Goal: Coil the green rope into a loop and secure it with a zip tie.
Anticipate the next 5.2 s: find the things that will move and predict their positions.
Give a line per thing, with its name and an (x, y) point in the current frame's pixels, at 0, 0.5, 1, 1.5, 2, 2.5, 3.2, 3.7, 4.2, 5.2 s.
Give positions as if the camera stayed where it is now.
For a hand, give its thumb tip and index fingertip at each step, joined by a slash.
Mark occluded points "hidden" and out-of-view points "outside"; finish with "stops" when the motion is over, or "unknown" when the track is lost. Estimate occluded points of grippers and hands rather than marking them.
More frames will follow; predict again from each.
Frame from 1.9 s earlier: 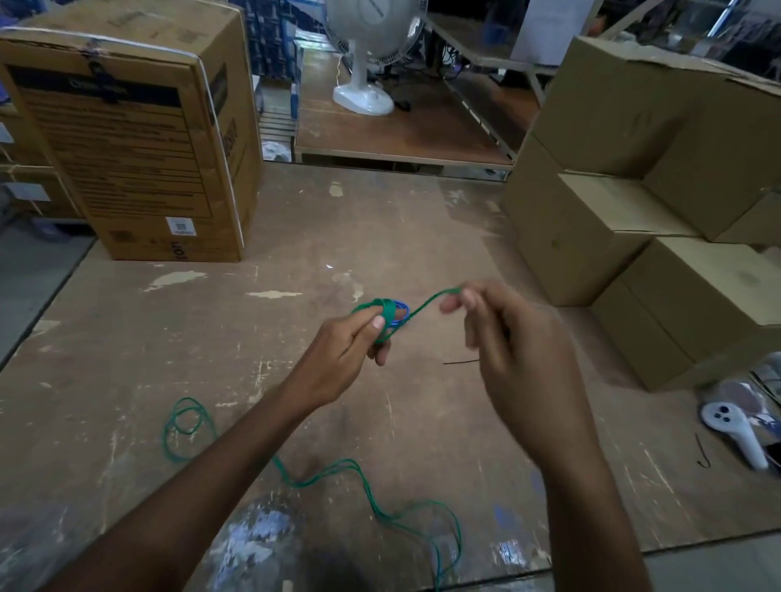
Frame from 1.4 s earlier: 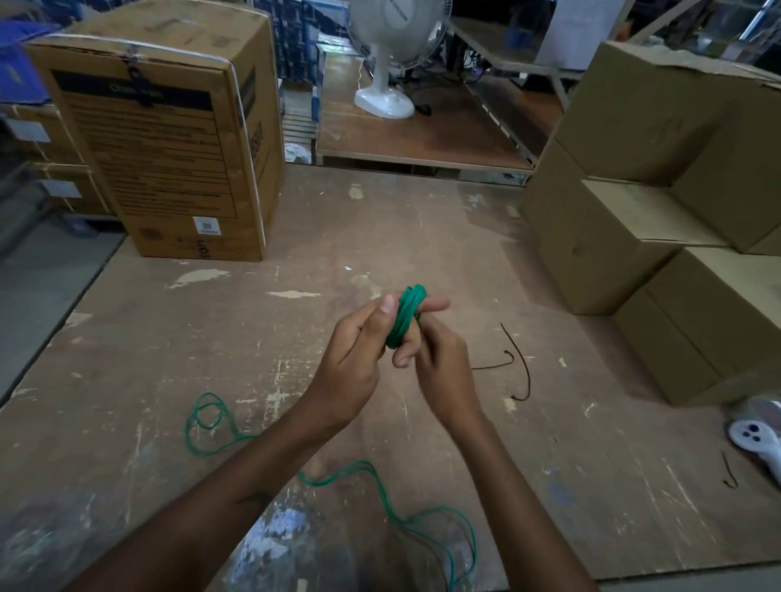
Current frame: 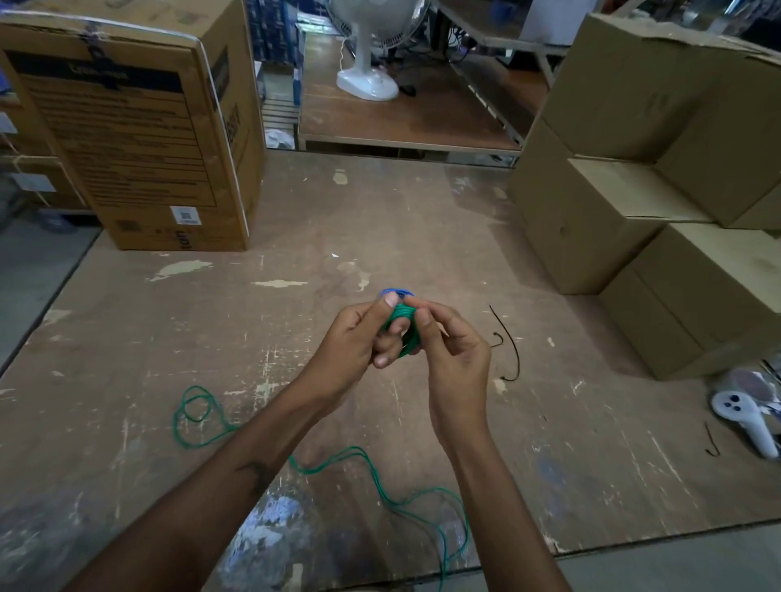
green rope: (404, 322) (414, 313) (431, 330) (471, 358) (481, 358) (475, 347) (477, 345) (479, 359) (467, 380) (437, 397)
black zip tie: (498, 343) (498, 343) (498, 343) (498, 343) (498, 343) (481, 350) (505, 314) (492, 357) (474, 378) (475, 354)
left hand: (391, 294)/(392, 338) (414, 283)/(392, 317) (422, 292)/(429, 328) (472, 334)/(465, 352) (475, 335)/(471, 350) (468, 326)/(462, 339) (470, 324)/(480, 343) (474, 332)/(476, 350) (467, 348)/(472, 364) (436, 362)/(439, 376)
right hand: (419, 314)/(409, 304) (427, 319)/(433, 290) (456, 332)/(456, 309) (485, 357)/(484, 340) (504, 364)/(498, 342) (501, 358)/(493, 348) (498, 340)/(497, 330) (493, 354)/(490, 348) (486, 369)/(477, 361) (473, 365)/(472, 348)

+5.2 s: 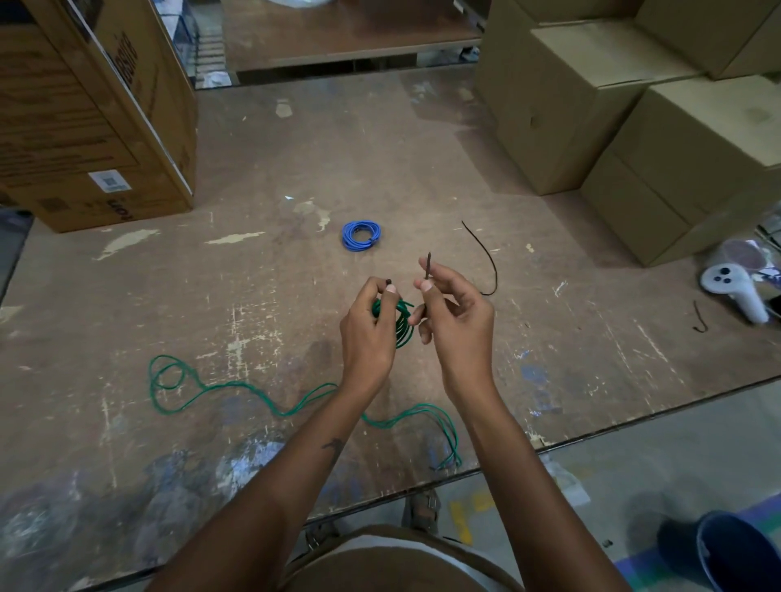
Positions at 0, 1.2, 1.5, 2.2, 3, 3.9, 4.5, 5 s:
green rope: (395, 322) (383, 305) (388, 308) (393, 340) (374, 339) (330, 297) (317, 231) (324, 246)
black zip tie: (427, 271) (395, 281) (404, 339) (409, 279) (386, 281) (327, 267) (318, 212) (326, 218)
left hand: (389, 287)/(395, 301) (395, 283)/(400, 294) (399, 286)/(403, 300) (396, 304)/(401, 318) (380, 306)/(381, 325) (312, 282)/(323, 281) (304, 221)/(311, 214) (315, 235)/(322, 241)
right hand: (425, 283)/(422, 264) (404, 284)/(399, 281) (411, 279)/(405, 276) (414, 243)/(412, 244) (383, 252)/(375, 266) (336, 273)/(332, 263) (325, 222)/(324, 212) (323, 239)/(332, 235)

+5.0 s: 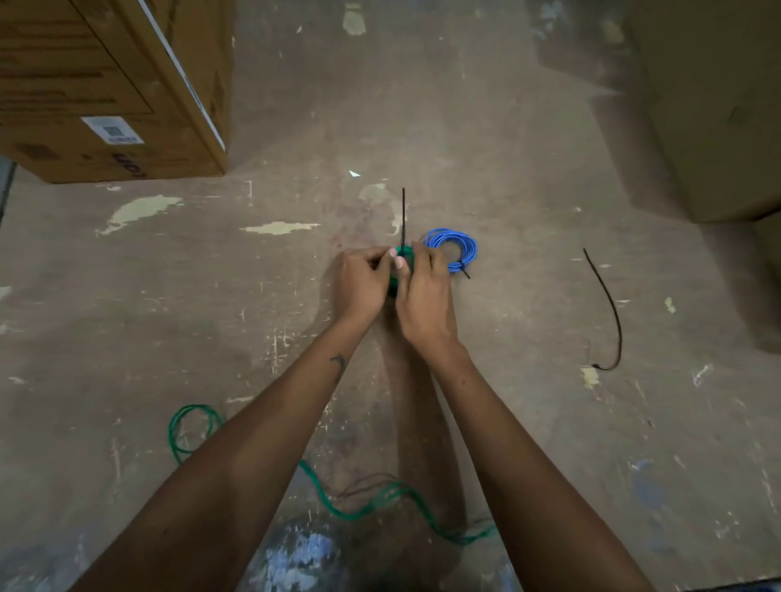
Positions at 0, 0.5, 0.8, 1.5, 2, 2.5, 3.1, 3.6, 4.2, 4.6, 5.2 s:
green rope: (354, 513) (354, 513) (354, 513) (328, 459) (403, 558) outside outside outside outside outside outside
black zip tie: (404, 219) (387, 213) stops
left hand: (390, 253)/(396, 257) (347, 352)/(348, 334) (302, 433)/(307, 397) (287, 465)/(298, 454) (372, 528)/(390, 475) outside/(447, 586) outside/(347, 537) outside outside outside (401, 554)/(392, 550)
right hand: (402, 262)/(412, 252) (383, 378)/(392, 342) (323, 474)/(333, 427) (365, 467)/(357, 472) (403, 559)/(402, 563) (474, 560)/(485, 557) (525, 591)/outside (532, 575)/(546, 589) outside/(501, 585) (575, 573)/outside (478, 572)/(448, 544)

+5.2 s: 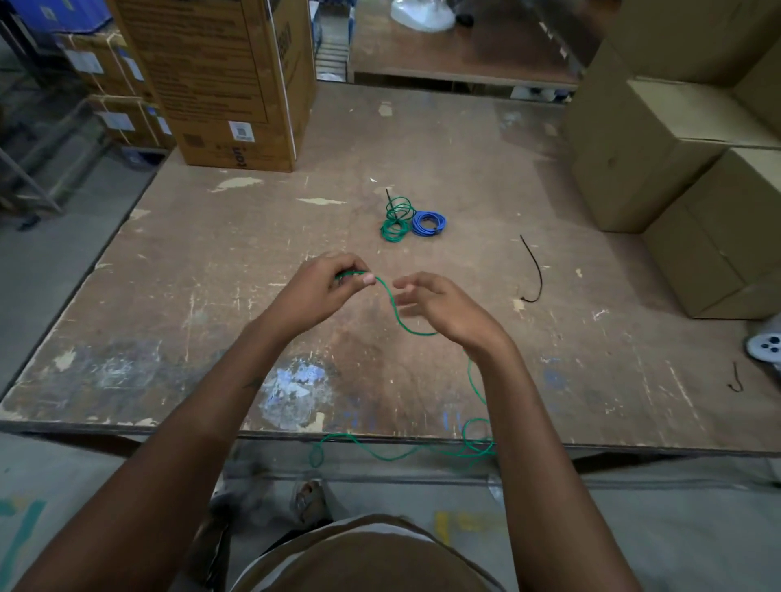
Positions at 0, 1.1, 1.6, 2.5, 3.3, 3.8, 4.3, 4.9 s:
green rope: (469, 366) (384, 337) (379, 328) (462, 290) (400, 254) (449, 189) (385, 234) (453, 191)
left hand: (370, 277)/(366, 282) (383, 216)/(414, 233) (371, 163)/(383, 155) (415, 218)/(445, 229) (383, 178)/(398, 180) (419, 231)/(446, 252) (379, 156)/(407, 156) (420, 226)/(446, 249)
right hand: (408, 291)/(396, 292) (385, 209)/(386, 194) (379, 251)/(370, 243) (450, 147)/(439, 153) (401, 271)/(384, 255) (492, 150)/(471, 167) (386, 263)/(367, 260) (498, 150)/(476, 163)

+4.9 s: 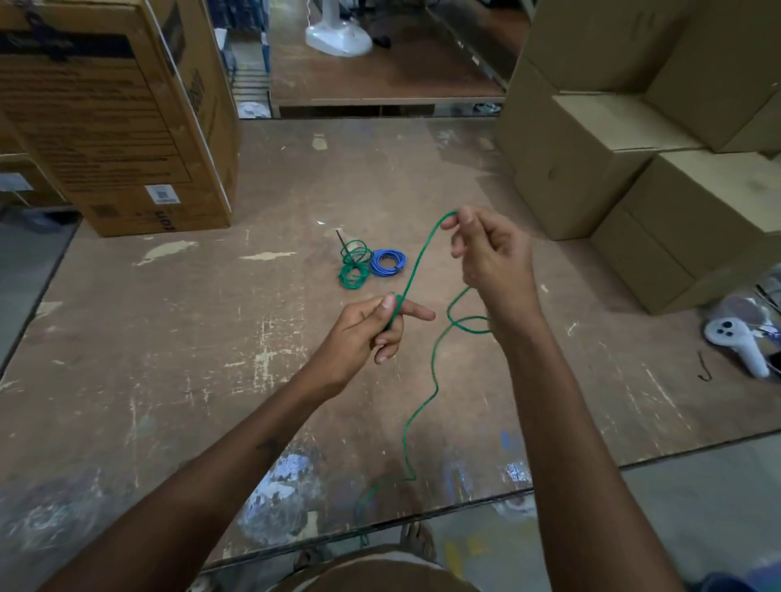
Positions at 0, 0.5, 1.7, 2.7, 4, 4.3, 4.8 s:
green rope: (421, 256) (360, 262) (384, 260) (383, 246) (371, 237) (403, 244) (399, 255)
left hand: (392, 297)/(423, 315) (347, 222)/(378, 213) (375, 243)/(422, 246) (379, 241)/(428, 246) (361, 216)/(400, 206) (387, 212)/(416, 210) (386, 232)/(403, 242)
right hand: (464, 210)/(443, 227) (356, 353)/(335, 348) (369, 342)/(360, 371) (396, 312)/(377, 322) (404, 313)/(384, 301) (455, 288)/(432, 288) (413, 301)/(402, 310)

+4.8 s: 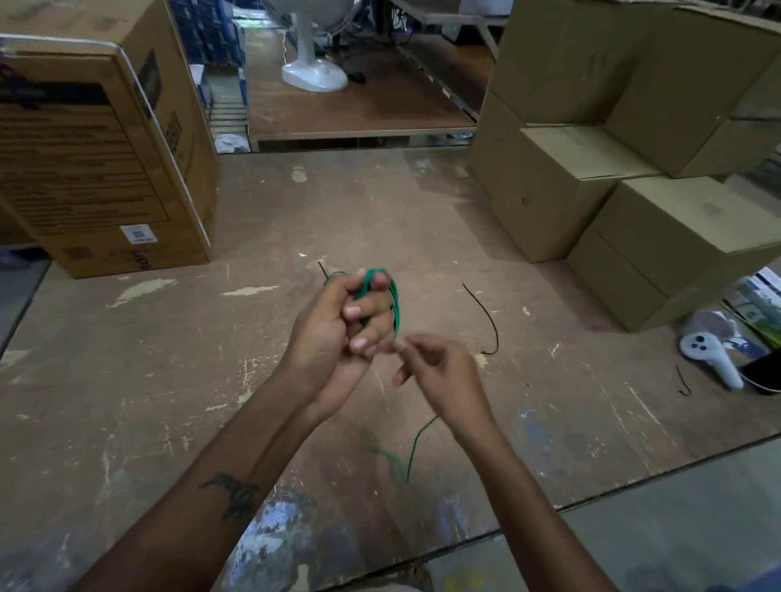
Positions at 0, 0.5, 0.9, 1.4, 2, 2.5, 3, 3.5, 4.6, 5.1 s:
green rope: (383, 295) (384, 295) (397, 306) (369, 288) (369, 293) (397, 325) (383, 338) (350, 325) (392, 346) (404, 355)
left hand: (370, 276)/(387, 287) (390, 289)/(418, 305) (390, 286)/(438, 319) (372, 290)/(387, 324) (360, 285)/(404, 308) (391, 315)/(415, 336) (368, 319)/(380, 343) (343, 295)/(369, 290) (382, 325)/(387, 353) (382, 318)/(402, 349)
right hand: (399, 338)/(389, 347) (450, 343)/(421, 353) (405, 298)/(393, 301) (425, 375)/(403, 393) (394, 341)/(368, 325) (405, 343)/(406, 336) (426, 342)/(422, 325) (381, 385)/(375, 369) (400, 352)/(400, 322) (414, 337)/(417, 333)

